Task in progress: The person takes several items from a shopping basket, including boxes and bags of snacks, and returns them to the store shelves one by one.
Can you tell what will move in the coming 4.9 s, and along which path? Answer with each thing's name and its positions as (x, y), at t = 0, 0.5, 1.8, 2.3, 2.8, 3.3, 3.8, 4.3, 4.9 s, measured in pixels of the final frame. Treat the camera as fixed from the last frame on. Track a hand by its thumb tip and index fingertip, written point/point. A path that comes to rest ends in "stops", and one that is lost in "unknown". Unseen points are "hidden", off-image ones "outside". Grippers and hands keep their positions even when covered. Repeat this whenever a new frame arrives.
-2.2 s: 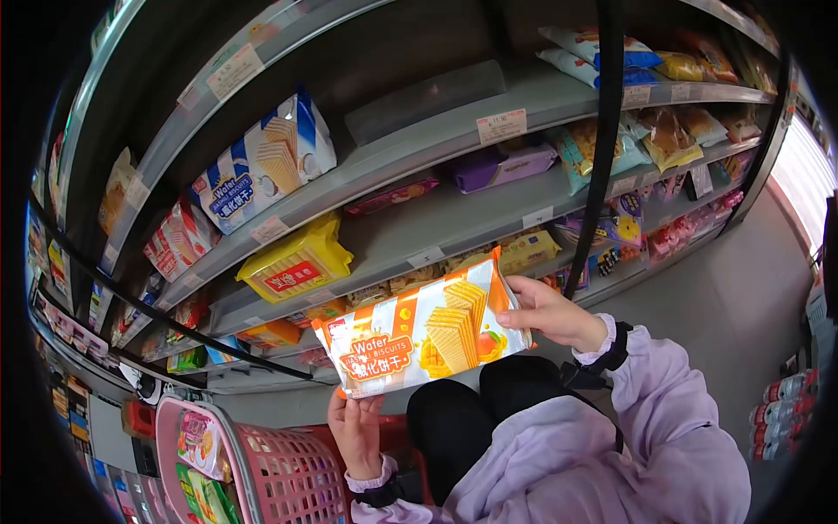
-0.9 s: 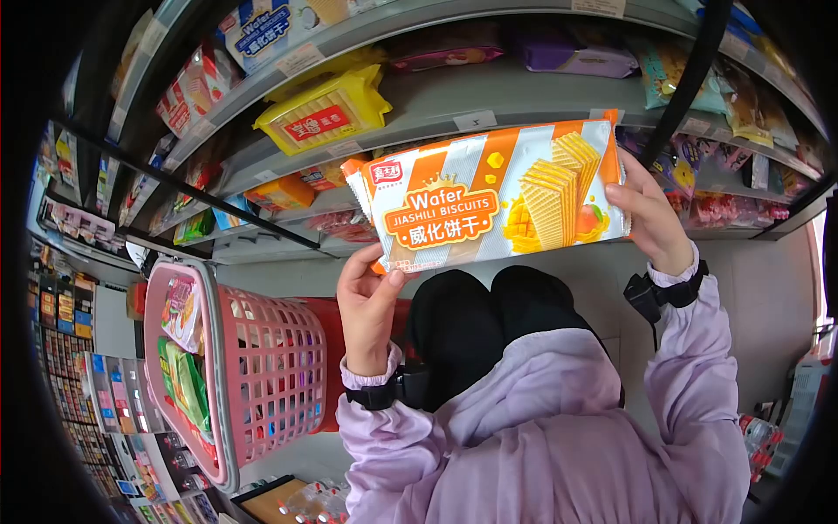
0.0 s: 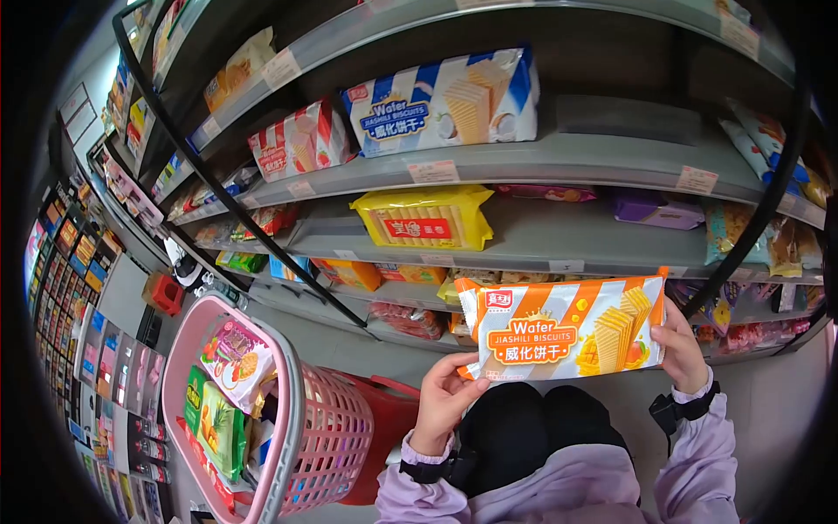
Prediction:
orange and white wafer biscuit pack: (566, 327) (526, 312) (326, 244) (318, 227) stops
left hand: (486, 383)/(477, 355) (458, 367)/(452, 340) (334, 264)/(319, 253) (325, 242)/(312, 238) (329, 239)/(315, 236) (341, 248)/(327, 233) (350, 267)/(330, 249) (367, 341)/(352, 308) outside/(207, 515)
right hand: (654, 330)/(645, 290) (626, 315)/(618, 274) (349, 256)/(356, 227) (335, 243)/(343, 220) (339, 233)/(345, 217) (348, 243)/(344, 231) (360, 263)/(354, 243) (386, 296)/(367, 276) (246, 416)/(224, 400)

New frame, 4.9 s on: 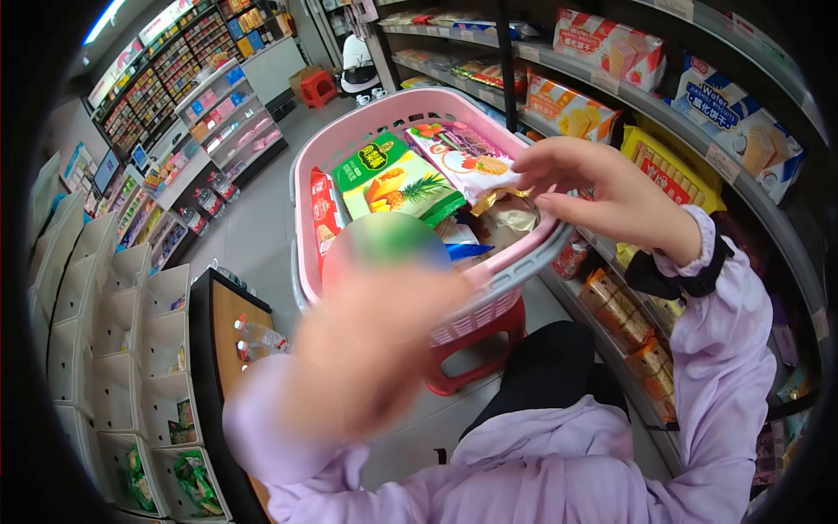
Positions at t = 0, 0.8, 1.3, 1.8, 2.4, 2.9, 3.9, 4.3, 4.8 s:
green pineapple cake pack: (393, 186) (397, 177) (369, 202) (370, 193) (396, 74) (789, 164) (752, 388) (717, 399) (700, 421)
left hand: (404, 302)/(469, 277) (359, 160)/(355, 163) (367, 147)/(366, 155) (350, 125)/(355, 128) (273, 5)/(278, 9) (699, 2)/(692, 4) (732, 363)/(733, 349) (693, 380)/(697, 367) (675, 399)/(681, 390)
right hand: (547, 201)/(524, 170) (466, 215)/(471, 192) (478, 203)/(486, 181) (487, 222)/(495, 194) (533, 185)/(524, 145) (819, 273)/(790, 197) (748, 434)/(758, 404) (724, 442)/(732, 418) (710, 456)/(711, 437)

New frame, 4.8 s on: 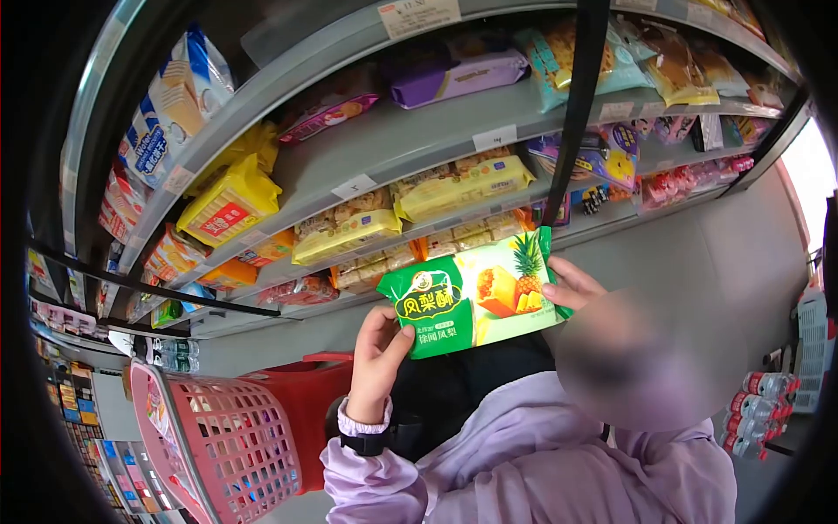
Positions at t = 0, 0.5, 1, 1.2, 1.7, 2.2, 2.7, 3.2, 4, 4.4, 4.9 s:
green pineapple cake pack: (471, 296) (476, 297) (471, 293) (473, 287) (486, 283) (463, 295) (443, 297) (459, 296) (432, 294) (427, 315) (401, 310)
left hand: (409, 330)/(405, 315) (414, 334)/(409, 319) (409, 326)/(405, 314) (412, 321)/(407, 310) (419, 317)/(412, 300) (400, 325)/(395, 308) (382, 343)/(372, 328) (392, 340)/(379, 320) (373, 334)/(367, 316) (361, 348)/(358, 339) (348, 346)/(344, 334)
right hand: (546, 288)/(528, 262) (545, 291)/(527, 265) (540, 285)/(522, 258) (545, 282)/(527, 249) (561, 285)/(545, 244) (538, 290)/(524, 257) (520, 293)/(505, 256) (533, 292)/(519, 260) (508, 282)/(494, 256) (482, 304)/(471, 294) (462, 294)/(454, 280)

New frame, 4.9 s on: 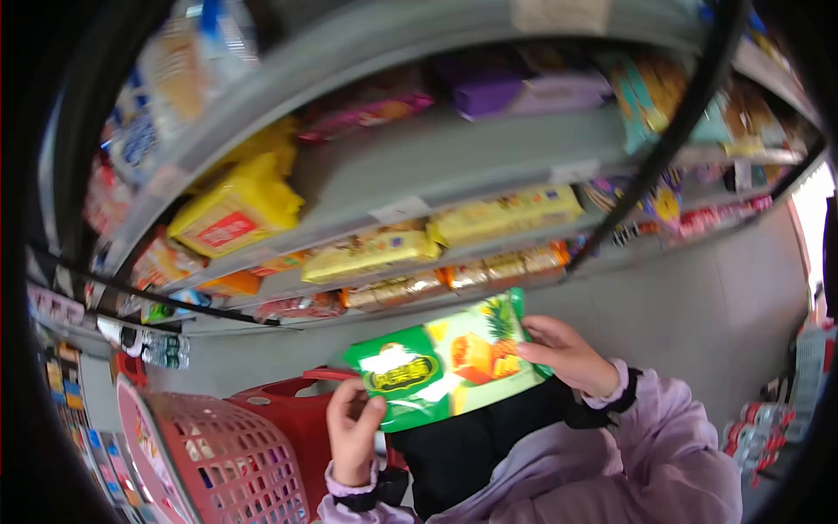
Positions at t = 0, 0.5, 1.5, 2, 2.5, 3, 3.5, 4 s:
green pineapple cake pack: (448, 363) (461, 412) hidden hidden hidden hidden hidden hidden
left hand: (382, 400)/(376, 385) (366, 441)/(368, 418) unknown
right hand: (521, 349)/(508, 329) (592, 409)/(572, 362) unknown

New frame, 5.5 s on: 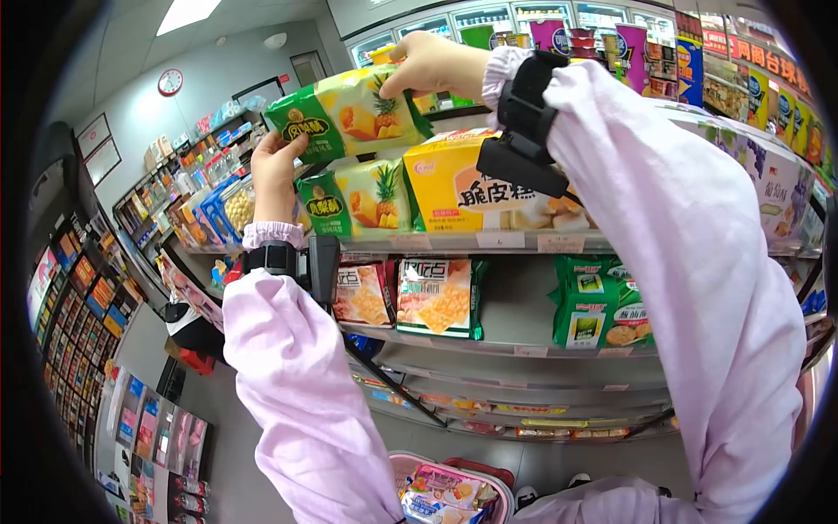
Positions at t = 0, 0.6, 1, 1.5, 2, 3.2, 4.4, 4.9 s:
green pineapple cake pack: (347, 115) (349, 131) (353, 127) (353, 128) (349, 129) (355, 133) (352, 156) (352, 160)
left hand: (303, 134)/(298, 123) (315, 151)/(291, 123) (317, 143)/(292, 127) (314, 146)/(292, 133) (304, 135)/(291, 119) (322, 136)/(299, 127) (308, 159)/(311, 152) (306, 161)/(318, 156)
right hand: (383, 97)/(393, 73) (391, 115)/(387, 96) (400, 108)/(388, 87) (397, 102)/(380, 90) (387, 106)/(380, 94) (389, 104)/(387, 89) (388, 154)/(397, 153) (394, 151)/(393, 145)

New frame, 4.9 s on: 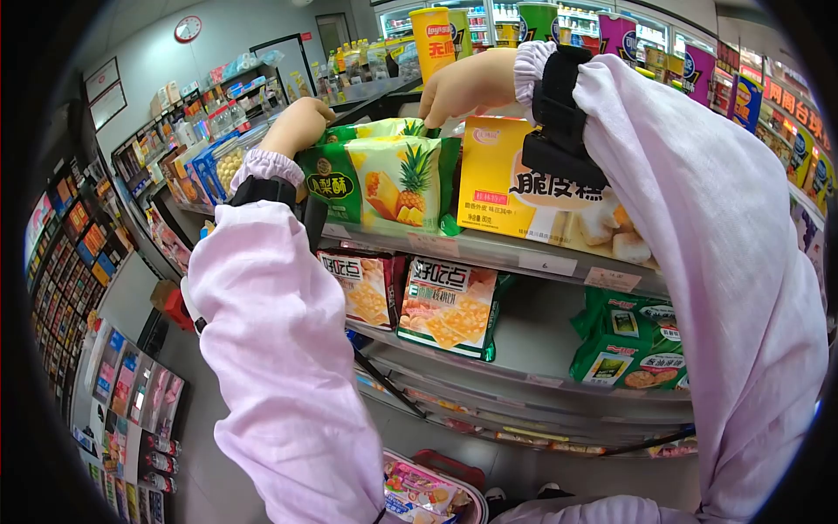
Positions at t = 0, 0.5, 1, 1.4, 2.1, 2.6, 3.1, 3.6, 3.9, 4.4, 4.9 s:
green pineapple cake pack: (373, 130) (400, 128) (400, 128) hidden hidden hidden hidden hidden hidden hidden hidden
pink strawberry biscuit pack: (423, 486) (423, 486) (423, 486) (423, 486) (423, 486) (422, 489) (420, 489) (483, 511) (593, 499) (630, 517) (602, 504)
left hand: (315, 124)/(331, 119) (370, 84)/(397, 72) (508, 225)/(521, 206) (553, 449)/(563, 435) outside (418, 516)/(421, 513) (414, 506)/(419, 503) outside (602, 522)/(603, 513) (612, 520)/(611, 512) (585, 507)/(586, 502)
right hand: (430, 128)/(426, 120) (454, 83)/(457, 83) (625, 231)/(602, 197) (633, 471)/(628, 463) outside outside/(445, 515) (445, 518)/(446, 514) outside (626, 517)/(622, 505) (661, 519)/(651, 513) (639, 500)/(629, 496)

